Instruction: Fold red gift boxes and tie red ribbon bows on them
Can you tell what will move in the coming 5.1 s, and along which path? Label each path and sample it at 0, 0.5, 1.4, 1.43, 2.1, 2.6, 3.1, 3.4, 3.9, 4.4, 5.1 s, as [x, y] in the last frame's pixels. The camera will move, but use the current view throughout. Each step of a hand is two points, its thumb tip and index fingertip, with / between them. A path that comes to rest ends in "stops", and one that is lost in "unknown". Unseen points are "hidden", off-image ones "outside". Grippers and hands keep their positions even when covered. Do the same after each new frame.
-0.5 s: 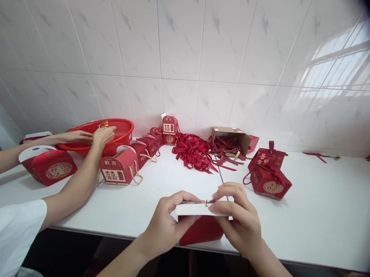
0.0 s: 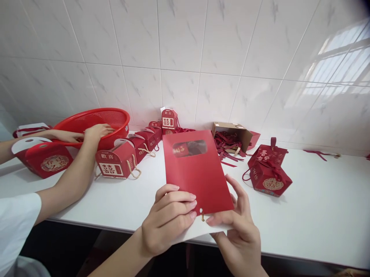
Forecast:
red paper gift box with window: [197, 177] [202, 194] [202, 206] [202, 206] [201, 202] [199, 201] [200, 203] [200, 205] stops
gold strap handle: hidden hidden hidden hidden [215, 201] [196, 206] [192, 207] [192, 208] [192, 207] [193, 212] [186, 214]
left hand: [192, 212]/[197, 219] [197, 215]/[208, 217] [198, 197]/[205, 188] [198, 196]/[205, 188] [194, 181]/[201, 177] [191, 176]/[195, 167] [197, 181]/[199, 180] [196, 180]/[196, 179] [197, 180]/[196, 183] [198, 190]/[196, 190] [164, 202]/[164, 197]
right hand: [213, 217]/[209, 225] [226, 215]/[218, 226] [216, 193]/[210, 192] [216, 192]/[210, 191] [225, 192]/[220, 199] [209, 191]/[207, 192] [205, 189]/[203, 188] [205, 189]/[204, 188] [206, 188]/[204, 187] [207, 190]/[213, 182] [217, 220]/[223, 222]

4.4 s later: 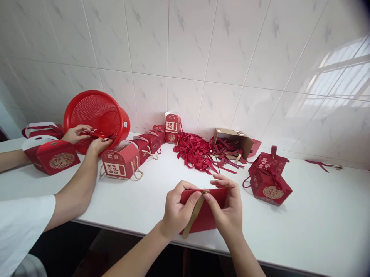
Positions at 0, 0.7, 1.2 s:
red paper gift box with window: [202, 210] [204, 207] [211, 209]
gold strap handle: [194, 214] [189, 214] [188, 226]
left hand: [200, 192]/[198, 193] [170, 200]/[170, 196] [191, 218]/[202, 215]
right hand: [209, 193]/[215, 186] [218, 222]/[224, 223] [215, 226]/[219, 232]

